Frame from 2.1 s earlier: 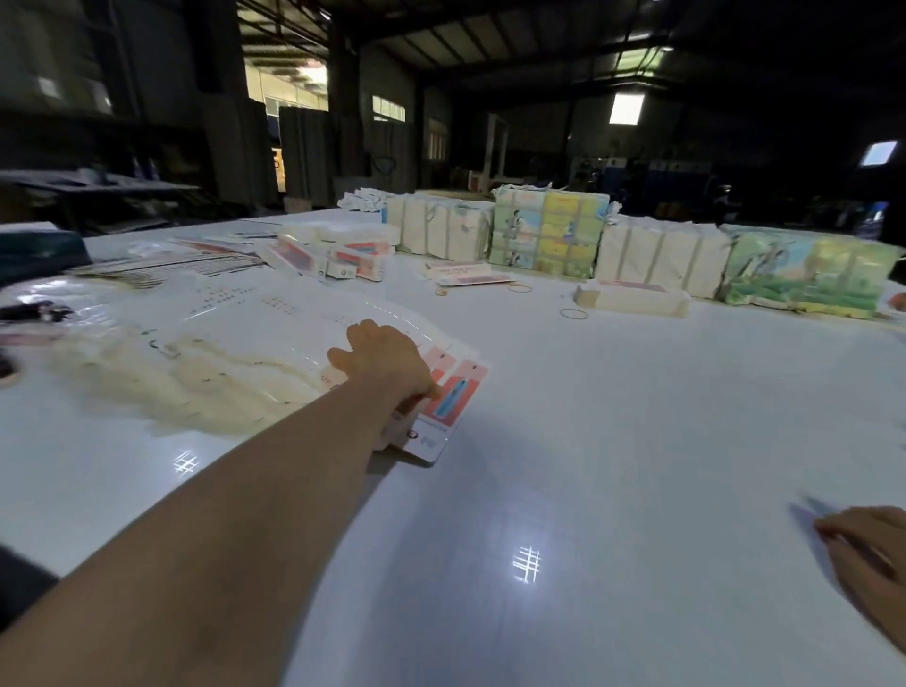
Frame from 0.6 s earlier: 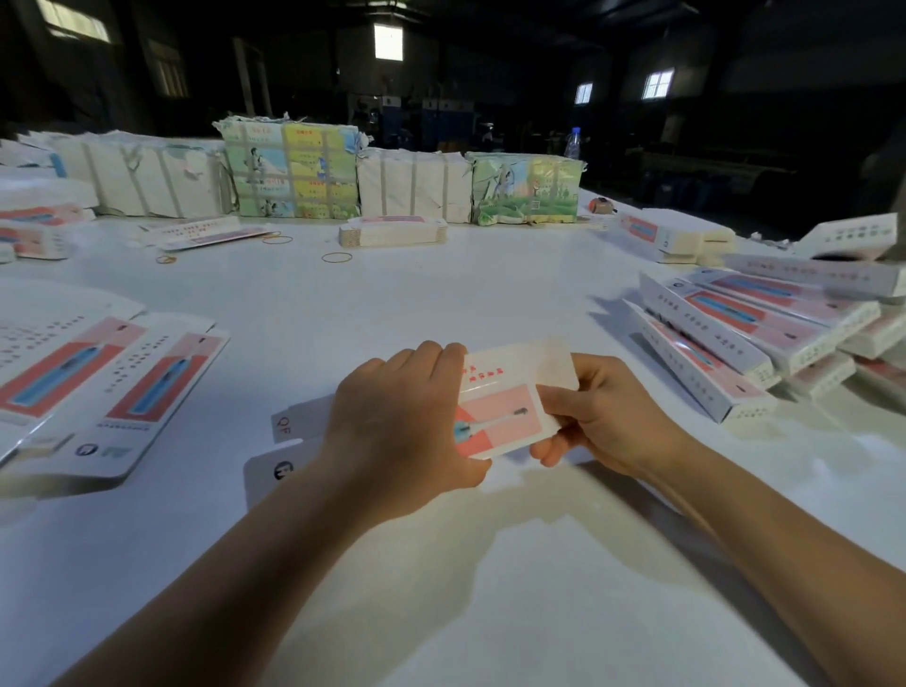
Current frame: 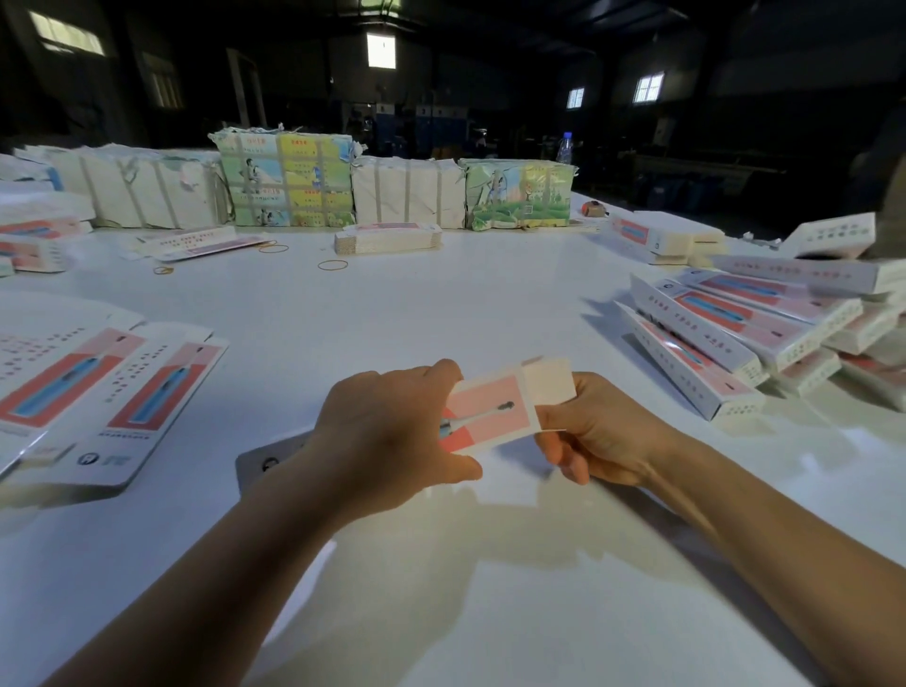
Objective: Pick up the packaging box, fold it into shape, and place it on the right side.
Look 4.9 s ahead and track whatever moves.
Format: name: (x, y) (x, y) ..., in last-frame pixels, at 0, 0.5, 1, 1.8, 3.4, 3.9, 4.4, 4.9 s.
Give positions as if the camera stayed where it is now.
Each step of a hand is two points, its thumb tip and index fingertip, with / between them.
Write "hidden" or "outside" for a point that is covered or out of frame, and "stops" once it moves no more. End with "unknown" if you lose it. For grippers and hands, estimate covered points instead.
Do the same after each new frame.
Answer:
pink and white toothbrush box: (446, 422) (420, 407) (442, 425) (452, 411) (482, 420) hidden hidden hidden
left hand: (482, 459)/(456, 385) (475, 434)/(436, 373) (501, 457)/(464, 383) (508, 427)/(466, 385) (460, 453)/(417, 380) unknown
right hand: (509, 421)/(499, 420) (505, 390)/(487, 374) (514, 390)/(496, 398) (496, 391)/(488, 345) (480, 446)/(468, 377) unknown

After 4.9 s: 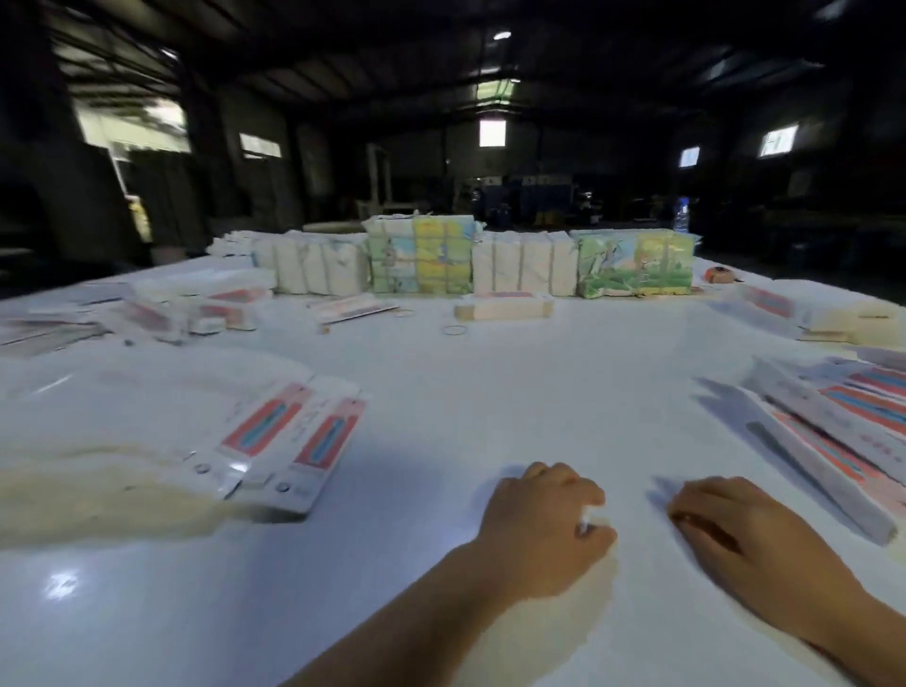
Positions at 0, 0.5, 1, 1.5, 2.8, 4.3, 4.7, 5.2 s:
pink and white toothbrush box: (258, 422) (336, 451) (436, 488) (568, 536) (582, 471) (571, 481) (556, 477) (557, 482)

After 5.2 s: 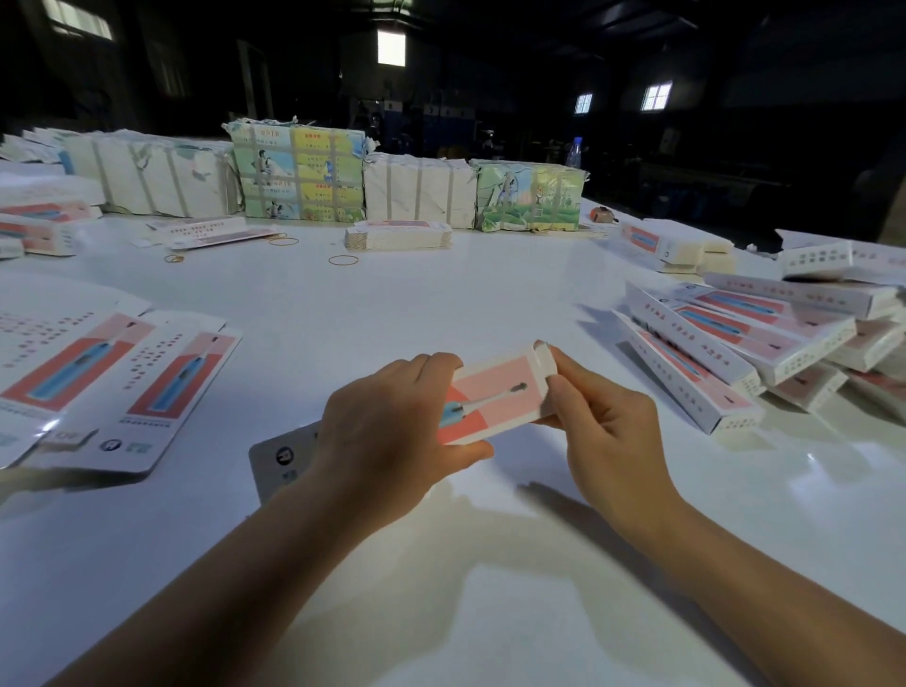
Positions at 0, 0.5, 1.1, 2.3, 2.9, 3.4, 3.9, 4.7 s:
pink and white toothbrush box: (442, 415) (434, 417) (404, 417) (871, 276) stops
pink and white toothbrush box: (65, 365) (65, 365) (65, 365) (65, 365) (11, 386) outside (426, 423) (445, 429)
left hand: (483, 467)/(444, 383) (462, 469)/(425, 394) (461, 436)/(417, 381) (501, 470)/(495, 450) (139, 345)/(54, 318) (55, 353)/outside (435, 373)/(423, 379) (486, 500)/(454, 391)
right hand: (559, 374)/(512, 361) (475, 470)/(517, 343) (501, 423)/(493, 359) (552, 369)/(540, 367) unknown

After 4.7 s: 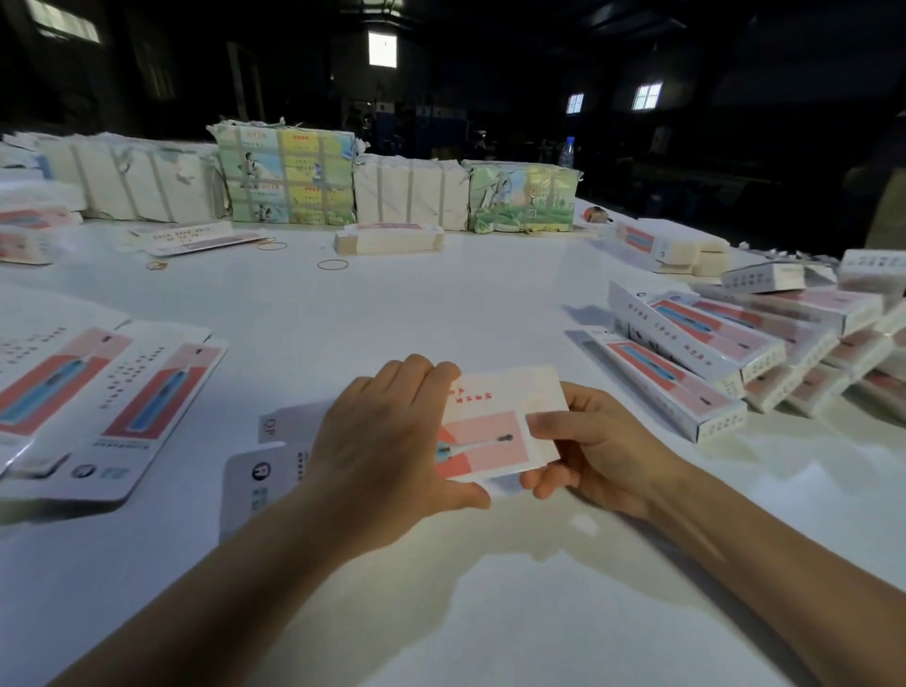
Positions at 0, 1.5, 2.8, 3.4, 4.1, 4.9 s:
pink and white toothbrush box: (436, 446) (439, 444) (443, 438) (446, 432) (442, 427) (686, 324)
left hand: (483, 513)/(448, 397) (508, 464)/(453, 377) (515, 452)/(464, 368) (473, 481)/(438, 408) (465, 495)/(440, 394) (463, 469)/(458, 429)
right hand: (526, 431)/(497, 416) (516, 409)/(483, 387) (530, 374)/(491, 377) (473, 447)/(478, 357) (487, 449)/(477, 383) (717, 295)/(733, 264)

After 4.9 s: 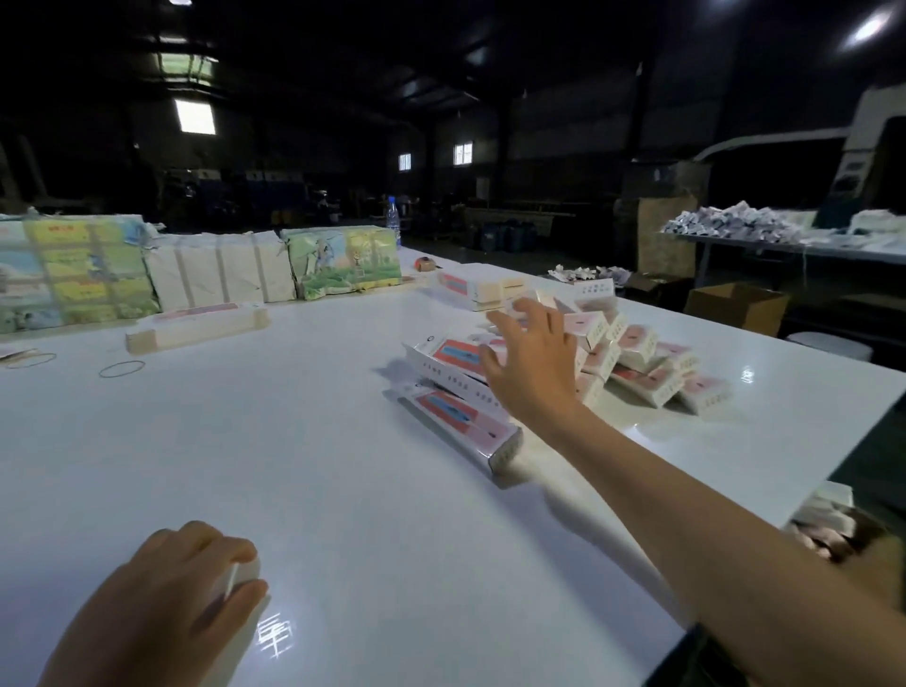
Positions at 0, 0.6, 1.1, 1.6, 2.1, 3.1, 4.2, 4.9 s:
pink and white toothbrush box: outside outside outside outside (181, 573) (156, 574) (111, 584) (99, 600)
left hand: (253, 589)/(248, 541) (215, 537)/(207, 522) unknown
right hand: (482, 339)/(490, 310) (348, 522)/(344, 532) unknown

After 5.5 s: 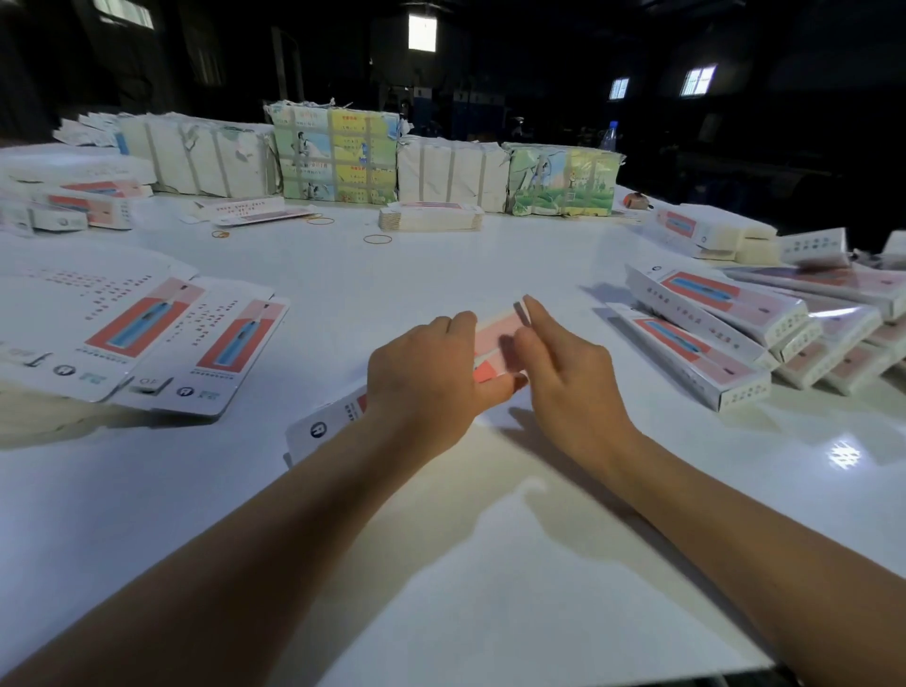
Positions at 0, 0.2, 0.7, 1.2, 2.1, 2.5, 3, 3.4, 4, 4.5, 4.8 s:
pink and white toothbrush box: (453, 368) (455, 366) (461, 367) (445, 367) (770, 274) stops
pink and white toothbrush box: (130, 323) (130, 323) (130, 323) (130, 323) (130, 323) (130, 323) (162, 336) (108, 312) (444, 363) (451, 378) (450, 388)
left hand: (518, 359)/(469, 331) (517, 364)/(470, 310) (525, 371)/(477, 308) (500, 372)/(456, 320) (522, 414)/(509, 412) (505, 392)/(485, 402) (233, 303)/(152, 287) (133, 338)/(21, 285) (402, 339)/(408, 325) (505, 420)/(471, 314) (509, 420)/(473, 330)
right hand: (521, 319)/(499, 322) (529, 325)/(512, 305) (551, 327)/(512, 313) (495, 372)/(486, 292) (805, 248)/(823, 228) (525, 376)/(518, 385) (522, 381)/(517, 395) (524, 385)/(511, 397) (593, 301)/(545, 332) (532, 345)/(516, 353) (528, 360)/(512, 353)

